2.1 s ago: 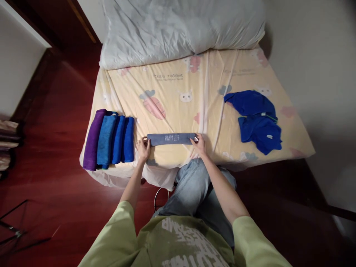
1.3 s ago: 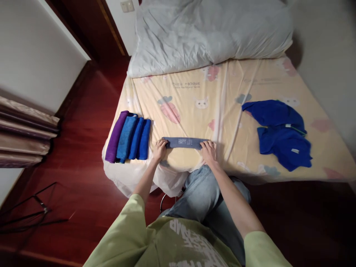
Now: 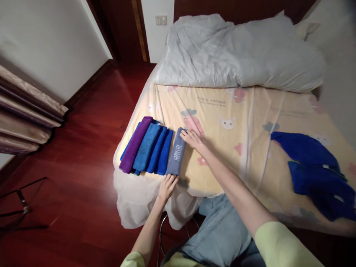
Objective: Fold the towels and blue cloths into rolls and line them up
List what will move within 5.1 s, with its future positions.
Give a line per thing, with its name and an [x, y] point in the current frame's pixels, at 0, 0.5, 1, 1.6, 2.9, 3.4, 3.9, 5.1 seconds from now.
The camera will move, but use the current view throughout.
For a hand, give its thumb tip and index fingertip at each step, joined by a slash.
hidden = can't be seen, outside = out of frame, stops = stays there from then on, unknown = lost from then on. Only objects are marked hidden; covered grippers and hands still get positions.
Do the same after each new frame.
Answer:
long royal blue towel: [323, 190] [323, 190] [323, 190] [323, 190] [327, 191] [331, 196] [298, 209] [293, 248]
left hand: [175, 180]/[180, 177] [174, 178]/[180, 172] [228, 237]/[231, 221] [246, 244]/[253, 222] [244, 250]/[252, 224] [240, 244]/[249, 221] [224, 226]/[228, 209] [205, 261]/[203, 244]
right hand: [187, 137]/[181, 136] [184, 144]/[177, 136] [236, 212]/[229, 203] [289, 222]/[287, 214] [294, 187]/[298, 181] [279, 183]/[275, 173] [235, 234]/[233, 219] [236, 253]/[227, 244]

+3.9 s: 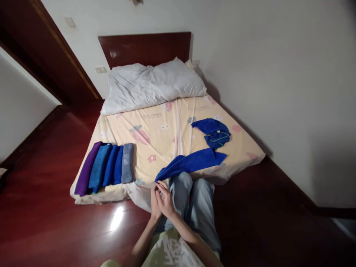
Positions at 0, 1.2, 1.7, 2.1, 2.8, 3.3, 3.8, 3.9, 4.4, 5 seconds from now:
long royal blue towel: [192, 162] [171, 178] [166, 183] [166, 182] [139, 196] [161, 160] [177, 143] [178, 150] [179, 156] [173, 132]
left hand: [163, 195]/[162, 183] [125, 207]/[126, 201] [123, 205]/[123, 202] [125, 208]/[127, 204] [91, 206]/[89, 205] [86, 160]/[87, 156] [93, 131]/[95, 130] [96, 132]/[97, 130] [101, 141]/[101, 143] [113, 118]/[115, 121]
right hand: [158, 192]/[154, 183] [144, 195]/[139, 193] [134, 204]/[129, 203] [140, 191]/[135, 191] [193, 161]/[188, 157] [220, 138]/[218, 136] unknown

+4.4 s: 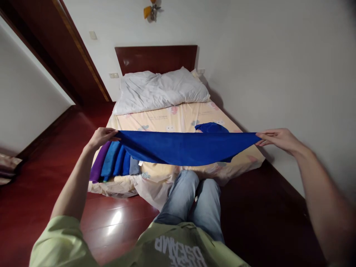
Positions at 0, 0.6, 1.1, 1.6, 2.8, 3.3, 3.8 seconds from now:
long royal blue towel: [185, 147] [180, 128] [179, 142] [181, 152] stops
blue cloth with green trim: [221, 141] [221, 141] [221, 141] [221, 141] hidden [223, 134] [223, 134]
left hand: [121, 130]/[119, 133] [130, 113]/[130, 116] [140, 155]/[141, 154] [143, 168]/[145, 168] [170, 163]/[170, 156] [164, 157]/[166, 154] [145, 145]/[146, 146]
right hand: [253, 137]/[255, 135] [233, 113]/[234, 112] [221, 148]/[223, 147] [226, 161]/[227, 161] unknown

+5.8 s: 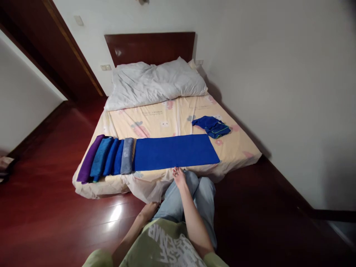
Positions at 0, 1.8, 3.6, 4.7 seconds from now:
long royal blue towel: [175, 152] [178, 150] [172, 147] [176, 126]
left hand: [159, 209]/[162, 209] [173, 139]/[175, 140] [173, 117]/[174, 117] [144, 86]/[141, 90]
right hand: [179, 166]/[178, 168] [178, 165]/[178, 166] [196, 153]/[196, 159] [220, 103]/[224, 101]

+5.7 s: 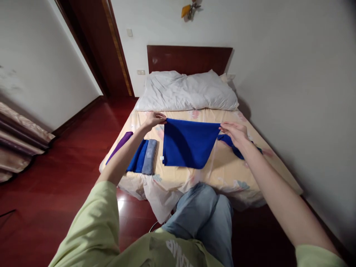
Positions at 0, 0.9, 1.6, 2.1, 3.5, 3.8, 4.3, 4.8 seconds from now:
long royal blue towel: [188, 142] [181, 157] [181, 159] [181, 159] [182, 157] stops
left hand: [171, 118]/[166, 118] [162, 169]/[161, 170] [162, 173]/[161, 174] [163, 175]/[162, 173] [162, 172]/[166, 168] [163, 169]/[166, 166] [165, 165]/[165, 165] [165, 165]/[165, 166]
right hand: [219, 122]/[223, 123] [195, 172]/[200, 172] [200, 177]/[201, 178] [201, 179]/[202, 178] [202, 175]/[198, 172] [202, 173]/[198, 170] [198, 172]/[198, 171] [201, 167]/[201, 169]

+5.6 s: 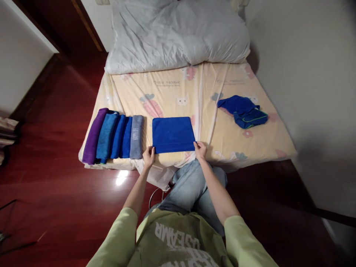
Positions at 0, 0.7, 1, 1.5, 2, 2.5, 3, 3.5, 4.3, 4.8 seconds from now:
long royal blue towel: [173, 134] [173, 135] [173, 135] [173, 135] [173, 134] [172, 135] [171, 141] [171, 140] [172, 142] [172, 143]
left hand: [153, 147]/[154, 148] [154, 148]/[153, 148] [153, 149]/[150, 147] [159, 155]/[164, 147] [158, 150]/[163, 144] [155, 151]/[161, 145] [150, 162]/[158, 152] [151, 153]/[152, 152] [151, 152]/[152, 152] [158, 157]/[159, 152]
right hand: [195, 141]/[195, 143] [194, 142]/[196, 142] [197, 142]/[198, 140] [191, 150]/[187, 144] [192, 149]/[188, 143] [192, 150]/[186, 145] [195, 156]/[187, 150] [196, 149]/[194, 147] [193, 147]/[194, 148] [197, 151]/[192, 147]

